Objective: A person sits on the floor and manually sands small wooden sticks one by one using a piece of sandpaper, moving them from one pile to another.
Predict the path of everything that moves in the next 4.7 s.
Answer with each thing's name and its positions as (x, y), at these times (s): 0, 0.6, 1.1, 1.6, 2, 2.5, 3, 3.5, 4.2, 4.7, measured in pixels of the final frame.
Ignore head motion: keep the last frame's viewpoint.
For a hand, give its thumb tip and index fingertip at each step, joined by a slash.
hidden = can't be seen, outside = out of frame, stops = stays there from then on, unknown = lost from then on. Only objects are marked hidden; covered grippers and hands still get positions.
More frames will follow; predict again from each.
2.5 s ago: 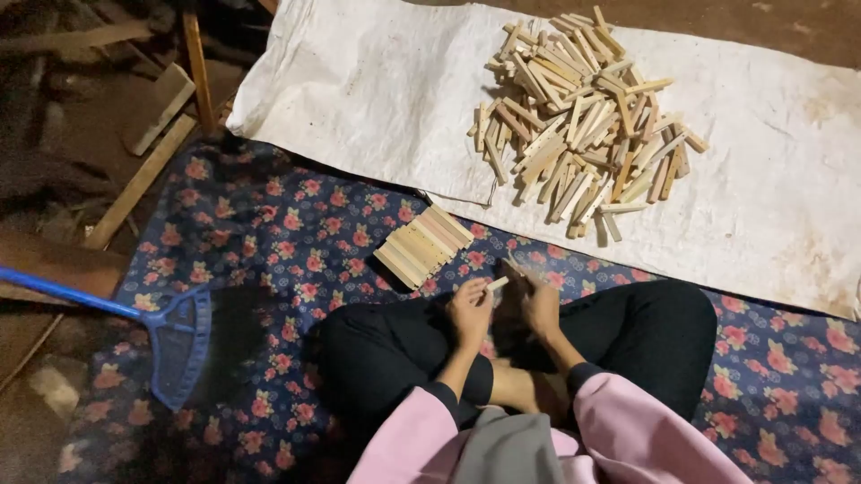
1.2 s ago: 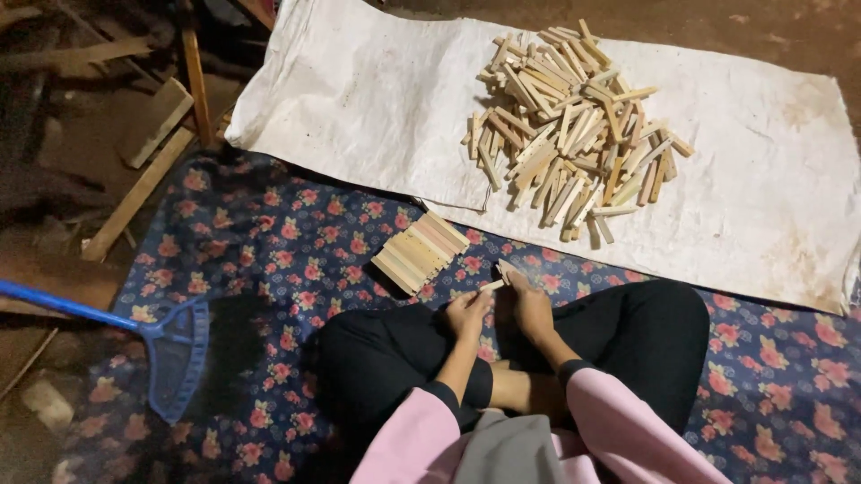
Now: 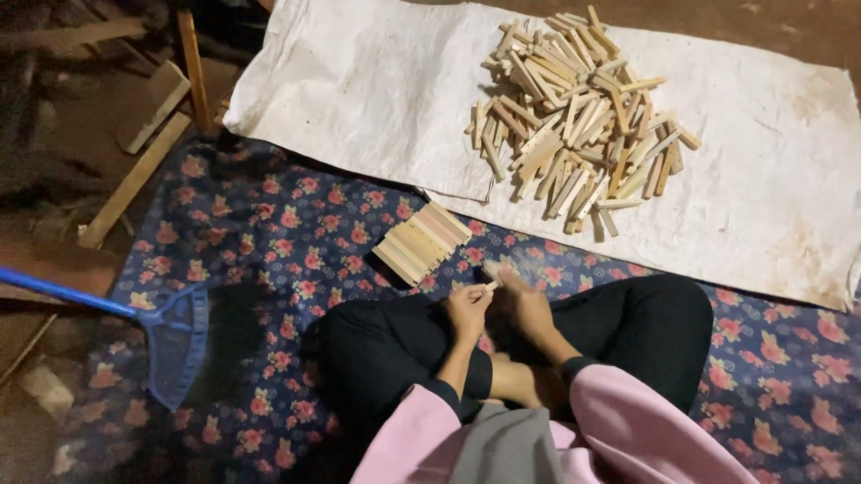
folded piece of sandpaper: (498, 273) (486, 284) (509, 266) (489, 280) (487, 272) (506, 265) (486, 284) (512, 266) (519, 277) (470, 252)
small pale wooden stick: (488, 288) (505, 283) (495, 284) (506, 280) (500, 274) (493, 284) (505, 282) (497, 285) (498, 286) (441, 260)
left hand: (491, 295)/(487, 287) (491, 299)/(487, 292) (494, 293)/(488, 284) (490, 291)/(475, 285) (489, 294)/(474, 288) (489, 293)/(473, 287) (489, 293)/(476, 293) (495, 293)/(480, 289) (501, 305)/(493, 287) (456, 285)/(446, 269)
right hand: (505, 301)/(498, 273) (493, 311)/(494, 296) (521, 287)/(510, 265) (499, 304)/(490, 278) (500, 302)/(491, 278) (508, 282)/(505, 266) (502, 305)/(496, 302) (523, 286)/(509, 265) (522, 289)/(528, 280) (475, 265)/(474, 257)

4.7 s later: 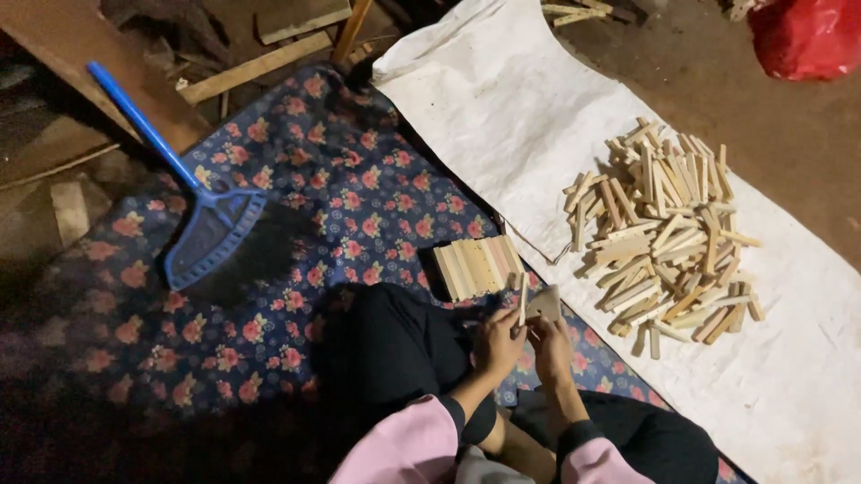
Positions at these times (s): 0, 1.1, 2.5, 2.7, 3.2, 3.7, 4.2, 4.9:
folded piece of sandpaper: (543, 304) (497, 257) (606, 343) (581, 343) (554, 344) (544, 339) (542, 335) (536, 334)
small pale wooden stick: (522, 298) (479, 261) hidden hidden hidden hidden hidden hidden
small cream wooden stick: hidden hidden (560, 338) (530, 343) (530, 348) (536, 343) (526, 345) (537, 340)
left hand: (525, 329)/(522, 309) (499, 298)/(483, 275) (555, 343)/(557, 334) (520, 347)/(519, 337) (527, 350)/(523, 340) (523, 345)/(522, 337) (527, 347)/(525, 339) (521, 341)/(517, 333)
right hand: (543, 318)/(544, 309) (502, 268)/(501, 261) (605, 354)/(602, 360) (582, 354)/(579, 357) (548, 364)/(550, 340) (537, 366)/(546, 337) (537, 359)/(542, 337) (529, 361)/(533, 333)

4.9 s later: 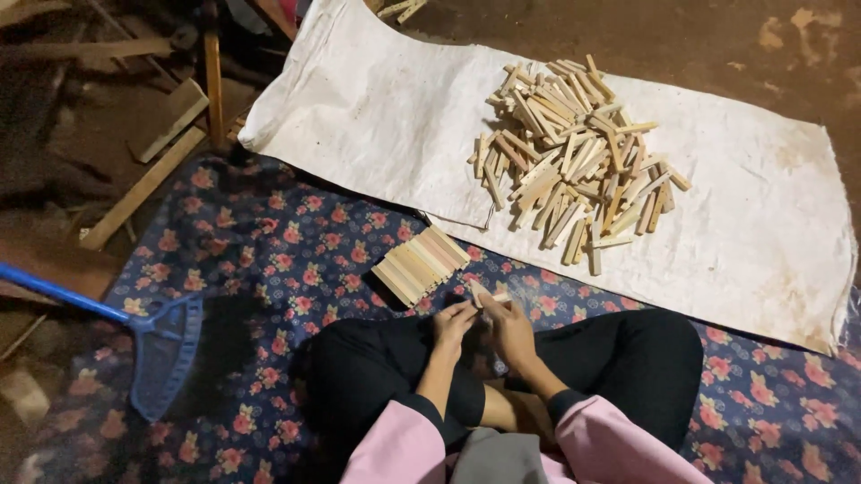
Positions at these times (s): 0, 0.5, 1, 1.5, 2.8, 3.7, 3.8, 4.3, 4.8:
folded piece of sandpaper: (480, 294) (499, 289) (502, 290) (480, 297) (505, 292) (498, 297) (498, 296) (489, 296) (507, 290)
right hand: (486, 321)/(477, 295) (502, 313)/(502, 290) (508, 307)/(500, 290) (491, 326)/(484, 301) (512, 314)/(504, 296) (507, 319)/(496, 297) (504, 320)/(494, 297) (494, 322)/(489, 300) (513, 312)/(501, 293)

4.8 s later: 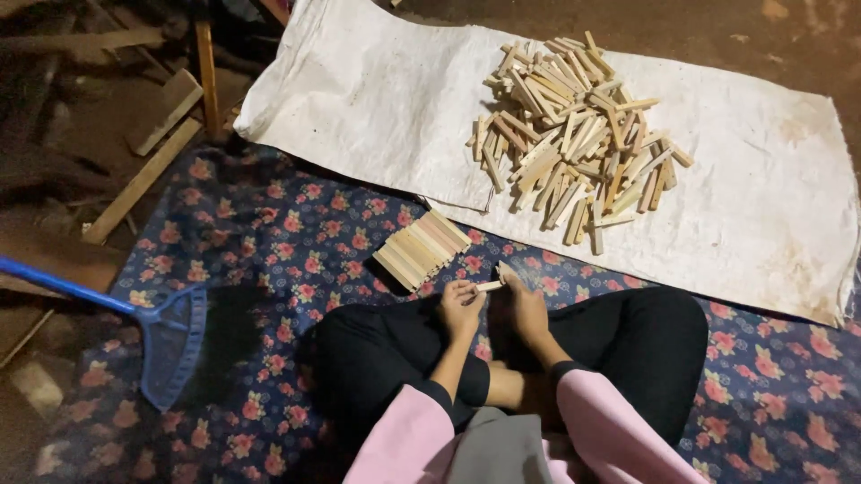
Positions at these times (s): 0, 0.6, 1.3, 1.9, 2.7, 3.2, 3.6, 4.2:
folded piece of sandpaper: (506, 273) (510, 272) (500, 274) (498, 271) (506, 274) (508, 276) (479, 290) (508, 272)
right hand: (513, 295)/(500, 276) (518, 284)/(513, 278) (502, 299)/(496, 273) (505, 301)/(499, 275) (519, 294)/(505, 275) (519, 293)/(511, 276) (488, 312)/(482, 291) (521, 297)/(512, 284)

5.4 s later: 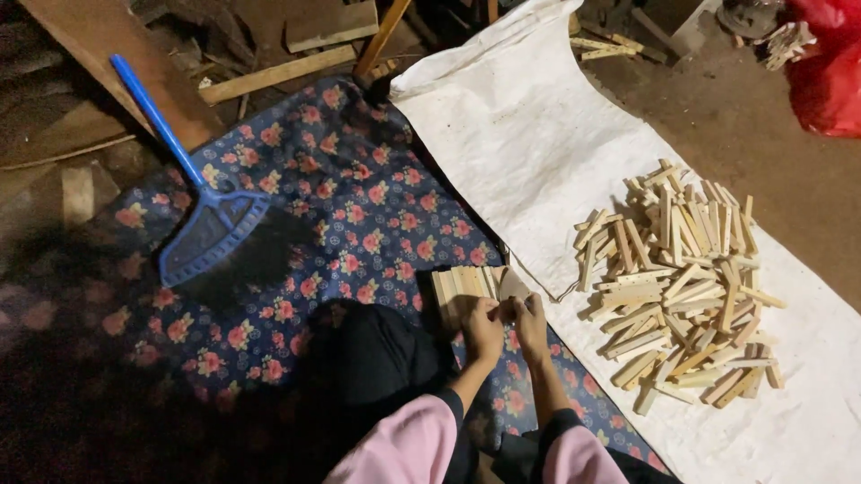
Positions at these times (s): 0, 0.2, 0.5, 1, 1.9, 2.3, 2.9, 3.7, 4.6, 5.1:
folded piece of sandpaper: (513, 286) (511, 282) (513, 285) (654, 365) (624, 391) (574, 393) (575, 390) (552, 380) (551, 378) (575, 388)
small pinkish-tan wooden stick: hidden hidden hidden (626, 358) (601, 373) (546, 391) (550, 389) (532, 383) (527, 379) (548, 388)
left hand: (497, 313)/(496, 307) (499, 311)/(496, 305) (500, 310)/(498, 306) (619, 362)/(629, 355) (588, 388)/(586, 378) (542, 394)/(541, 382) (542, 391)/(540, 380) (537, 384)/(536, 373) (529, 382)/(528, 370) (540, 389)/(540, 377)
right hand: (508, 293)/(511, 300) (505, 290)/(508, 294) (510, 293)/(510, 293) (654, 374)/(652, 374) (622, 402)/(620, 403) (554, 418)/(572, 386) (565, 419)/(579, 385) (526, 421)/(553, 383) (531, 425)/(551, 383) (568, 417)/(574, 385)

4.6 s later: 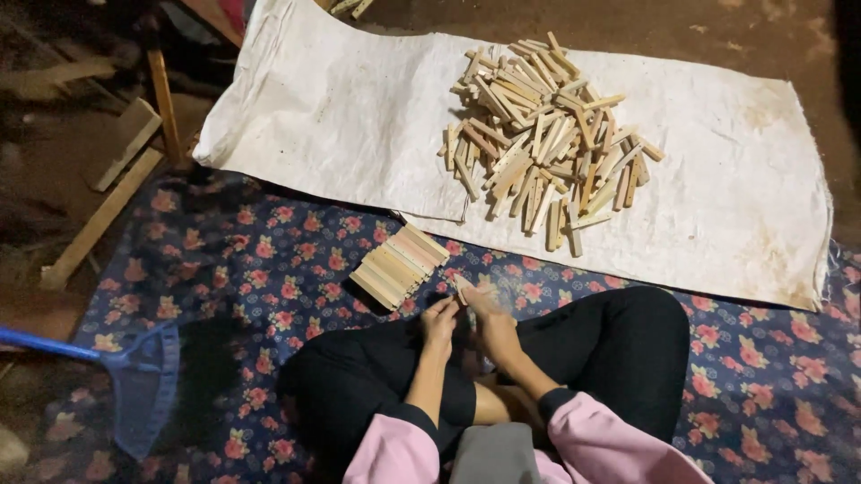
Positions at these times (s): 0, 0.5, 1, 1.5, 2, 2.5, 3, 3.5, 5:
folded piece of sandpaper: (463, 288) (487, 281) (493, 283) (482, 285) (476, 289) (466, 291) (490, 282) (487, 285) (494, 283)
right hand: (475, 331)/(464, 291) (497, 305)/(485, 280) (502, 307)/(493, 291) (496, 310)/(481, 285) (482, 314)/(473, 291) (479, 317)/(467, 305) (501, 301)/(491, 282) (493, 307)/(482, 284) (508, 305)/(490, 284)

